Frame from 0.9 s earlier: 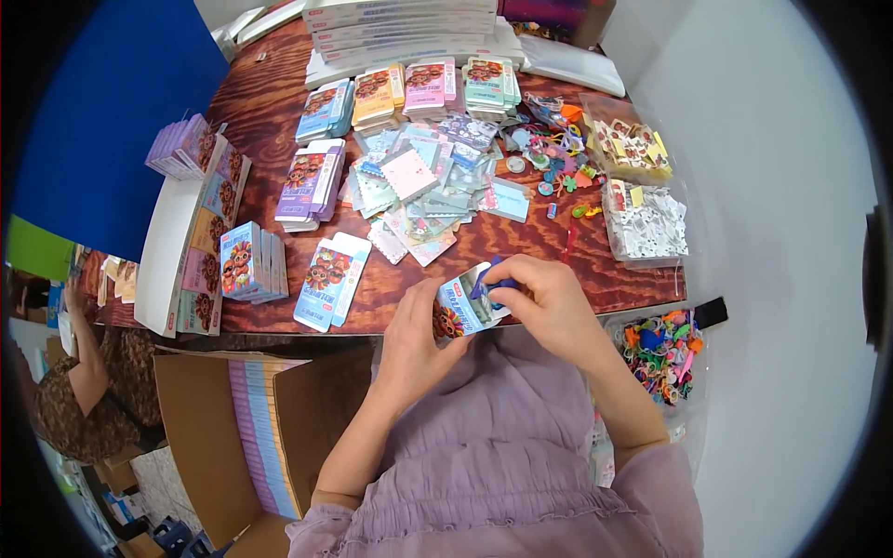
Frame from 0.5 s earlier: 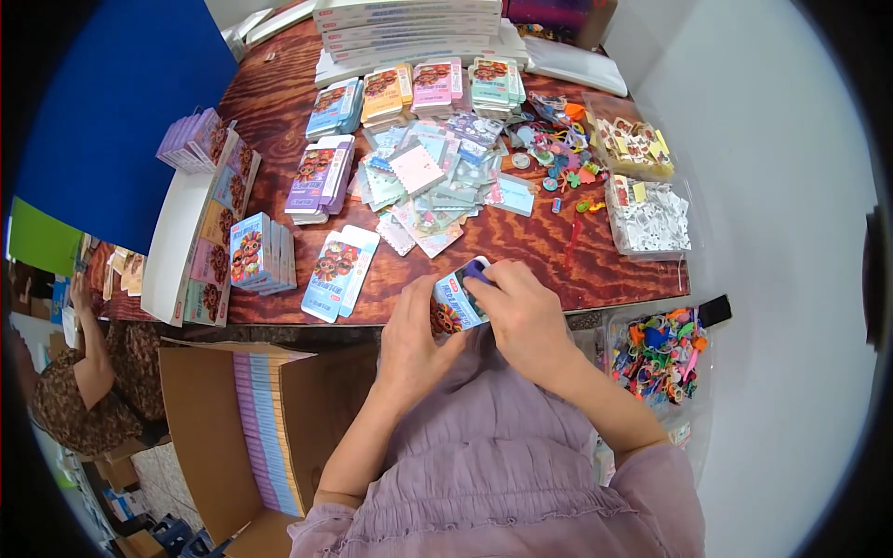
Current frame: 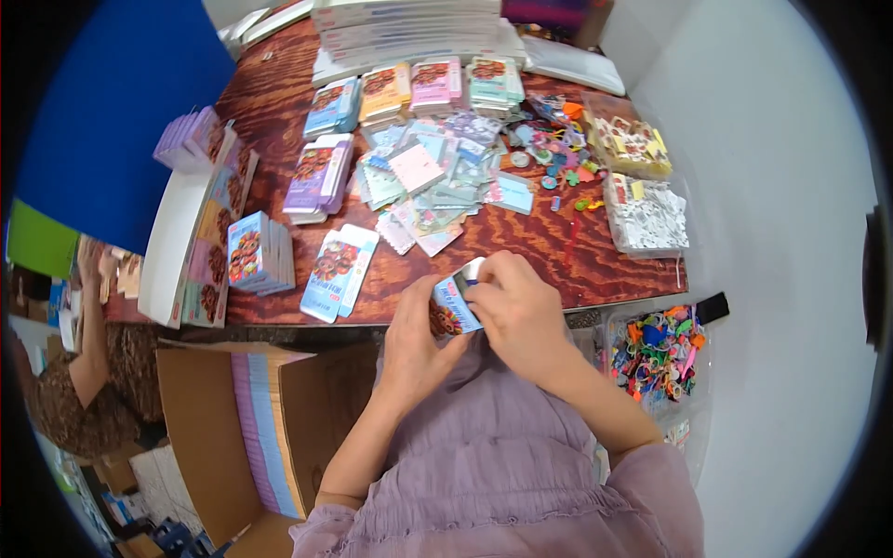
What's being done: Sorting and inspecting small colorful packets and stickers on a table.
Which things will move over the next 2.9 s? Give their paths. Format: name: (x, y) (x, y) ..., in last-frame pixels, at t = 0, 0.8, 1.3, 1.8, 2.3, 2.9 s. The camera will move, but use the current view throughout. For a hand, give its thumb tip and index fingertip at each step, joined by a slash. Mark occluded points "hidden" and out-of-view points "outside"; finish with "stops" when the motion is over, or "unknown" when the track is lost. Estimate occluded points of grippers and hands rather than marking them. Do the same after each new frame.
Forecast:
small blue printed carton: (455, 303) (534, 279) (562, 262) (566, 262) stops
small white stickers: hidden hidden (644, 207) (627, 225) (652, 237) (594, 231)
left hand: (461, 332)/(436, 277) (535, 309)/(521, 257) (563, 289)/(552, 236) (565, 289)/(554, 236) (569, 290)/(556, 236) (572, 288)/(557, 234)
right hand: (474, 304)/(476, 298) (627, 205)/(628, 205) (647, 210)/(639, 208) (626, 228)/(631, 228) (646, 229)/(642, 235) (597, 252)/(598, 235)

